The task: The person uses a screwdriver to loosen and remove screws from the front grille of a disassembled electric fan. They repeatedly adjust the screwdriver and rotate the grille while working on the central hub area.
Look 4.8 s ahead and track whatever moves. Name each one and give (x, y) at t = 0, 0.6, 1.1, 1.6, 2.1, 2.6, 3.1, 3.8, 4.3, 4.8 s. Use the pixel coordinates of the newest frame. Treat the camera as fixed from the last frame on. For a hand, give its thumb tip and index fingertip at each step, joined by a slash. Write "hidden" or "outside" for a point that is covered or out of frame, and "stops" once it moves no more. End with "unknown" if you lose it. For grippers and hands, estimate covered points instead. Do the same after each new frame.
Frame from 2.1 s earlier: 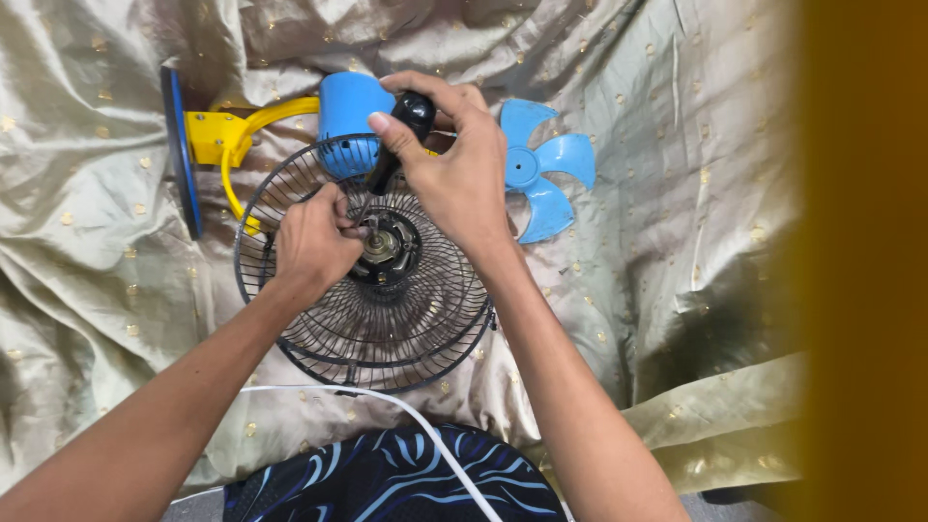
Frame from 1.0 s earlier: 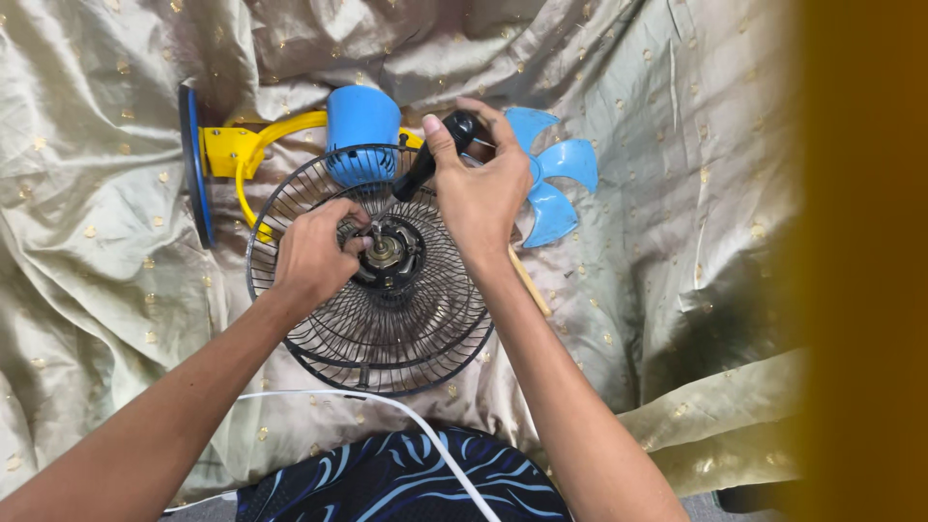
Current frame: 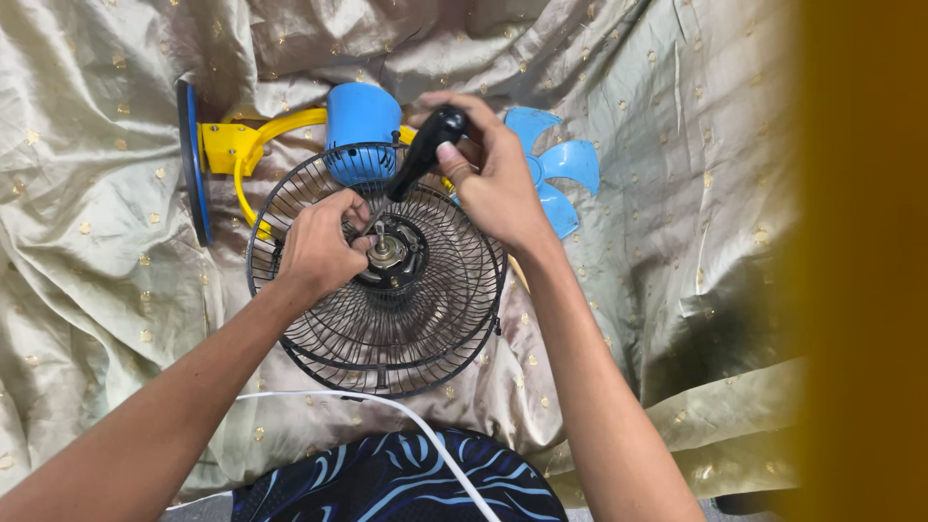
black-handled screwdriver: (415, 165) (394, 164) (368, 159) (393, 160) (406, 169) (416, 174) (421, 174) (402, 165) (417, 177) (413, 172)
left hand: (369, 242)/(362, 218) (364, 246)/(343, 225) (366, 240)/(354, 216) (368, 251)/(358, 221) (369, 247)/(363, 209) (360, 239)/(342, 209) (364, 240)/(360, 211) (361, 239)/(360, 215) (359, 239)/(343, 202) (365, 239)/(346, 207)
right hand: (434, 147)/(424, 100) (393, 150)/(383, 89) (362, 129)/(356, 69) (396, 126)/(395, 72) (384, 129)/(424, 108) (419, 132)/(445, 121) (427, 131)/(461, 128) (392, 138)/(408, 100) (412, 131)/(433, 119) (412, 139)/(430, 114)

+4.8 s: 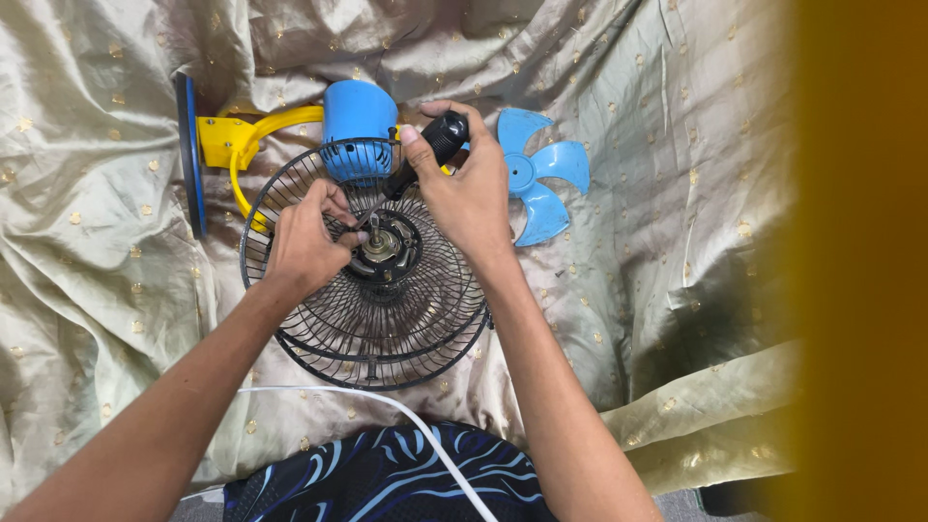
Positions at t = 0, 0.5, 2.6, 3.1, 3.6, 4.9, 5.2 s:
black-handled screwdriver: (409, 171) (421, 144) (441, 156) (437, 166) (435, 167) (397, 151) (395, 153)
left hand: (360, 238)/(341, 206) (356, 209)/(338, 193) unknown
right hand: (409, 138)/(427, 114) (447, 116)/(468, 65) (440, 140)/(455, 92) (438, 154)/(445, 109) (440, 149)/(450, 99) (398, 131)/(390, 78) (367, 131)/(408, 94)

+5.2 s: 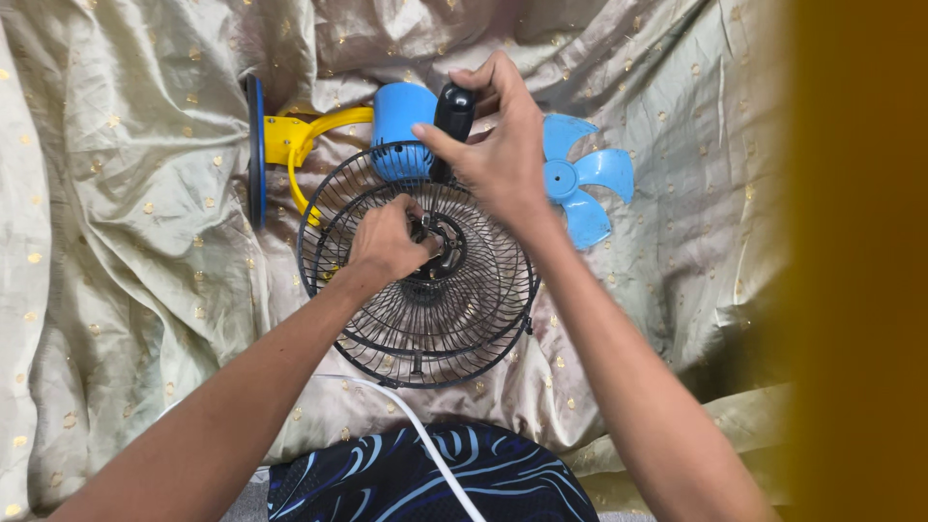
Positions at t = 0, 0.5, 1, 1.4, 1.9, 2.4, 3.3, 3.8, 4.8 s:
black-handled screwdriver: (445, 151) (452, 148) (460, 141) (455, 139) (449, 144) (456, 135) (449, 138) stops
right hand: (420, 128)/(462, 91) (423, 96)/(485, 74) (442, 90)/(500, 73) (434, 107)/(490, 63) (425, 124)/(477, 78) (440, 96)/(481, 53) (422, 112)/(446, 53) (421, 127)/(446, 75) (415, 126)/(454, 74)

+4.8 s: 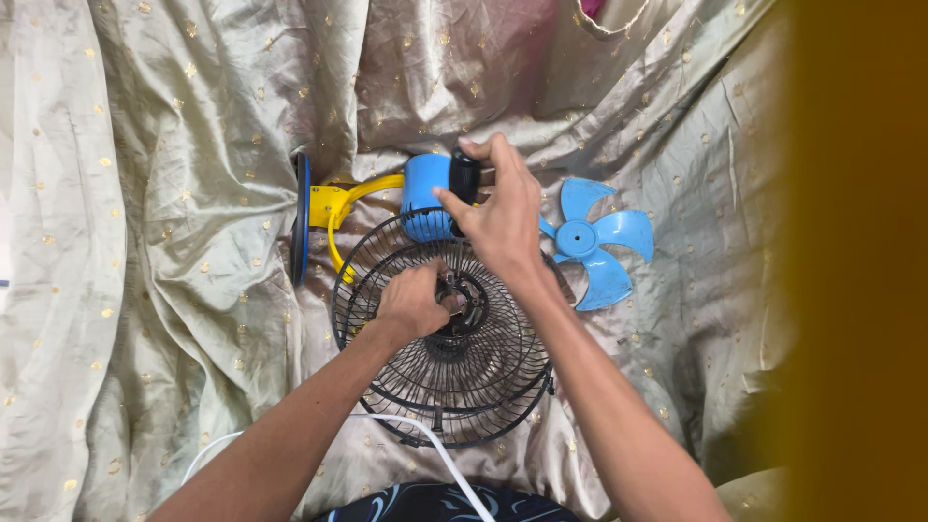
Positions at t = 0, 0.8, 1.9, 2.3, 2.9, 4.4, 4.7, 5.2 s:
black-handled screwdriver: (461, 206) (460, 202) (462, 205) (531, 191) (501, 240) (475, 289) (483, 298) (479, 305)
left hand: (456, 304)/(440, 275) (453, 300)/(436, 279) (448, 296)/(427, 283) (412, 293)/(418, 276) (414, 278)/(430, 235) (433, 336)/(402, 249) (429, 329)/(412, 239) (423, 322)/(417, 246)
right hand: (435, 194)/(469, 150) (431, 192)/(466, 145) (441, 178)/(482, 143) (532, 149)/(587, 145) (464, 241)/(466, 233) (446, 290)/(447, 285) (449, 299)/(449, 302) (450, 310)/(450, 307)

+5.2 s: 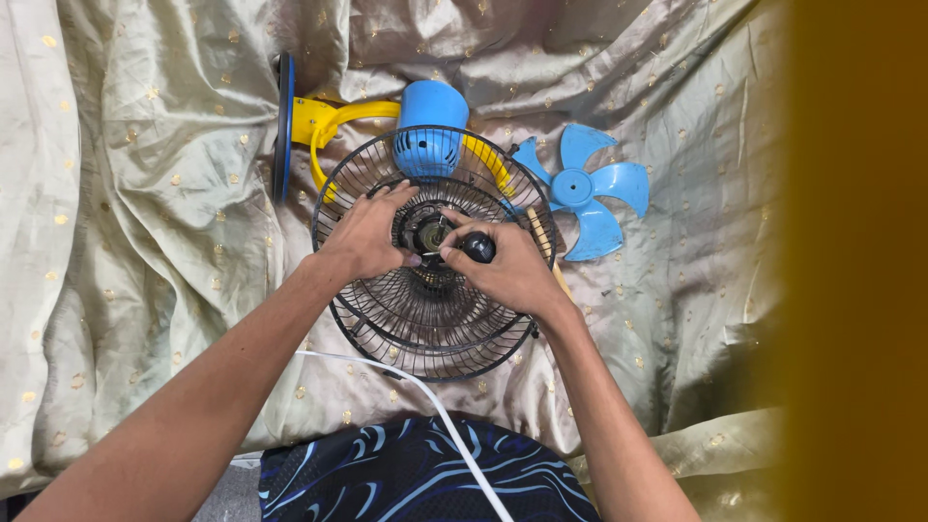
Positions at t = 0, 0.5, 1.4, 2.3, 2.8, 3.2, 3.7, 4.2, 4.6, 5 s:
black-handled screwdriver: (478, 251) (480, 254) (480, 257) (476, 258) (477, 257) (475, 258) (473, 258) (479, 249) (559, 265) (554, 273)
left hand: (415, 265)/(413, 184) (408, 232)/(435, 181) (405, 226)/(408, 193) (427, 267)/(411, 210) (418, 267)/(399, 209) (421, 263)/(391, 207) (415, 249)/(400, 196) (418, 256)/(397, 201) stops
right hand: (449, 255)/(447, 252) (449, 261)/(450, 259) (447, 265)/(447, 257) (446, 265)/(445, 257) (445, 262)/(446, 259) (442, 265)/(442, 256) (437, 263)/(438, 257) (441, 250)/(442, 245) (521, 187)/(518, 189) (512, 203)/(510, 199)

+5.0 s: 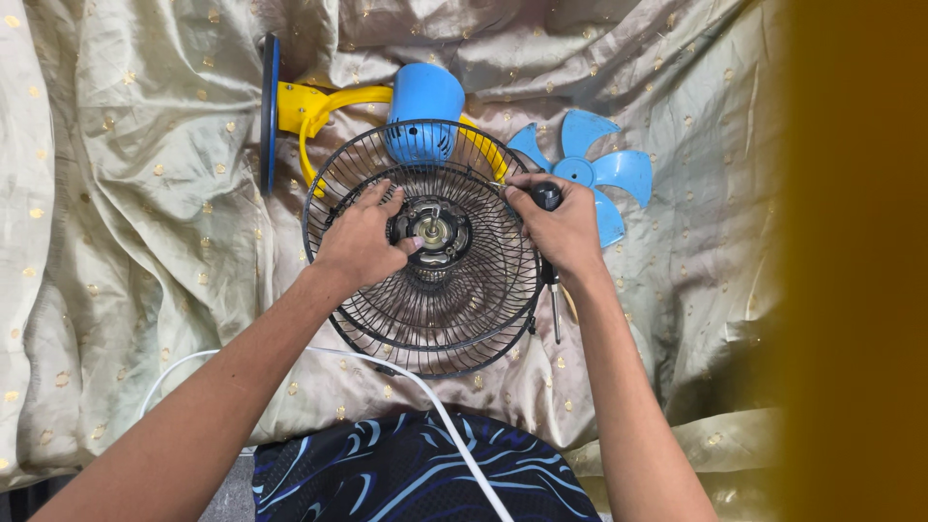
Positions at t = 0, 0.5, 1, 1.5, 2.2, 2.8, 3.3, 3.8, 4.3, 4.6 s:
black-handled screwdriver: (550, 261) (573, 300) (566, 310) (563, 306) (562, 305) (561, 308) (568, 315) (571, 309) stops
left hand: (414, 245)/(394, 189) (414, 245)/(391, 189) (337, 200)/(319, 168) (316, 211)/(316, 205) (317, 208)/(312, 211) (328, 215)/(320, 191) (349, 219)/(324, 161) (343, 246)/(332, 200) (332, 243)/(323, 197) (338, 237)/(322, 194)
right hand: (507, 190)/(506, 185) (537, 231)/(537, 229) (538, 234)/(546, 244) (540, 230)/(544, 237) (537, 230)/(540, 238) stops

